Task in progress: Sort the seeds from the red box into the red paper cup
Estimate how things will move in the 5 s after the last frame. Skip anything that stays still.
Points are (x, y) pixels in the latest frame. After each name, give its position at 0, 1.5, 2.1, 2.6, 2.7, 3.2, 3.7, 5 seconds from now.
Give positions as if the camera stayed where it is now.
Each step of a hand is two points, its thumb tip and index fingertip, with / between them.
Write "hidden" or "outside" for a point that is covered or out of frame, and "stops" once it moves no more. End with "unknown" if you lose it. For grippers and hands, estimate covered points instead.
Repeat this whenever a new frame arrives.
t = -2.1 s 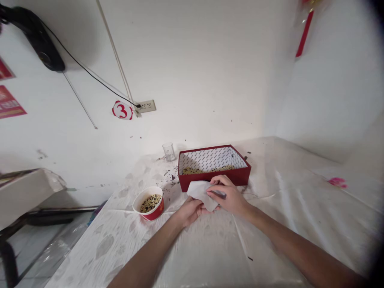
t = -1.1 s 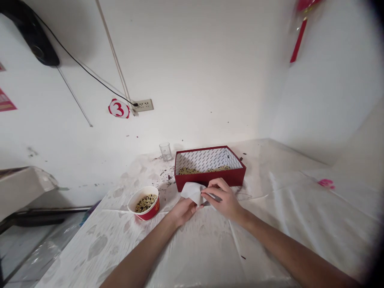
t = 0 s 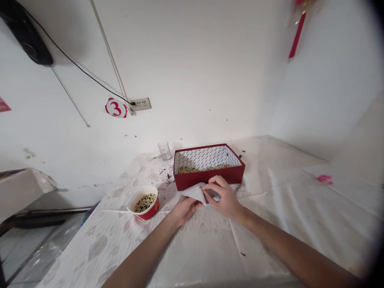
left hand: (201, 195)/(201, 188) (201, 197)/(200, 186) (202, 196)/(203, 192) (202, 195)/(203, 192) (202, 195)/(203, 192) (202, 195)/(205, 193) stops

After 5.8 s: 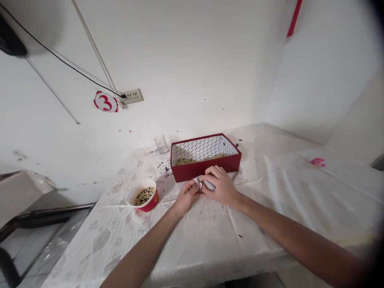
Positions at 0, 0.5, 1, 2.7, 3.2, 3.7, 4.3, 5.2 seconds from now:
white paper tissue: (196, 181) (198, 181) (198, 180) hidden (200, 180) (205, 194) (204, 190) (199, 184)
metal tweezers: (208, 185) (210, 185) (212, 180) (151, 187) (194, 144) hidden hidden hidden
left hand: (201, 184)/(204, 186) (201, 183)/(205, 187) (194, 184)/(195, 181) unknown
right hand: (205, 184)/(202, 182) (205, 184)/(202, 181) (206, 179)/(204, 177) (149, 189)/(149, 190) (189, 146)/(188, 146) (206, 167)/(202, 166) (208, 171)/(205, 170) (204, 169)/(206, 168)

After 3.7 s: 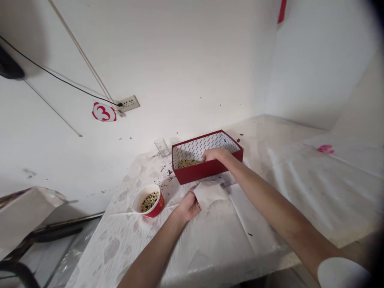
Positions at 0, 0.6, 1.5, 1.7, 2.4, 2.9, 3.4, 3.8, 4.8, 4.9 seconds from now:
white paper tissue: (210, 194) (209, 190) (202, 185) (200, 185) (195, 183) (201, 192) (198, 189) (197, 186) (204, 192) (203, 192)
left hand: (206, 189)/(208, 183) (204, 185)/(211, 186) (200, 185)/(201, 177) (195, 182)/(202, 180) (197, 181)/(197, 179) (202, 186)/(202, 185) (202, 187)/(202, 183) (203, 184)/(204, 182) (202, 184)/(203, 190) (202, 184)/(203, 191)
right hand: (209, 166)/(205, 165) (211, 170)/(208, 169) (206, 168)/(209, 168) (197, 153)/(202, 156) (207, 181)/(204, 181) stops

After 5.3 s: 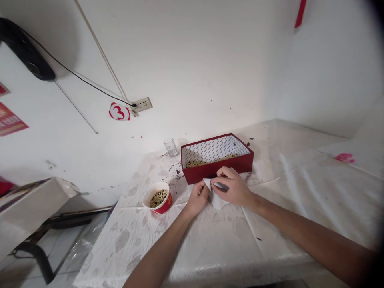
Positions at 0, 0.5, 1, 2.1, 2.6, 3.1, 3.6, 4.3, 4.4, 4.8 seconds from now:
white paper tissue: (213, 194) (213, 194) (211, 186) (210, 189) (211, 190) (210, 188) (208, 187) (213, 193) (212, 192) (208, 184)
metal tweezers: (220, 186) (220, 187) (223, 184) (223, 187) (222, 186) (191, 185) (184, 160) hidden hidden hidden
right hand: (216, 183)/(213, 183) (216, 184)/(214, 185) (216, 182)/(214, 181) (216, 187)/(213, 184) (217, 184)/(214, 183) (182, 183)/(182, 183) (183, 160)/(183, 163) (210, 172)/(209, 170) (207, 169)/(207, 168) (201, 160)/(204, 161)

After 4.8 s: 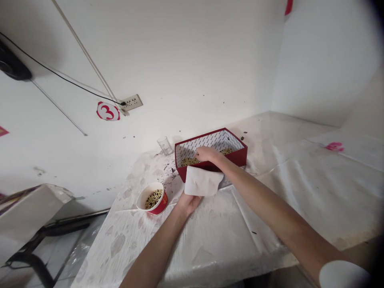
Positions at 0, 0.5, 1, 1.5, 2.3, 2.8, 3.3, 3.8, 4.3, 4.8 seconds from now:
metal tweezers: hidden (208, 163) (214, 182) (218, 179) (217, 181) (216, 184) (216, 181) (216, 181) (215, 182) (217, 180)
left hand: (199, 180)/(201, 177) (197, 180)/(195, 171) (201, 181)/(199, 173) (200, 182)/(199, 176) (205, 185)/(205, 179) (205, 187)/(201, 177) (208, 184)/(208, 182) (208, 183)/(210, 185) (207, 183)/(207, 189) (205, 184)/(201, 185)
right hand: (195, 158)/(199, 158) (201, 162)/(199, 161) (207, 182)/(203, 179) (211, 178)/(206, 175) (209, 182)/(205, 179) (209, 187)/(204, 183) (211, 182)/(208, 181) (212, 182)/(209, 181) (210, 182)/(207, 181) (210, 178)/(207, 177)

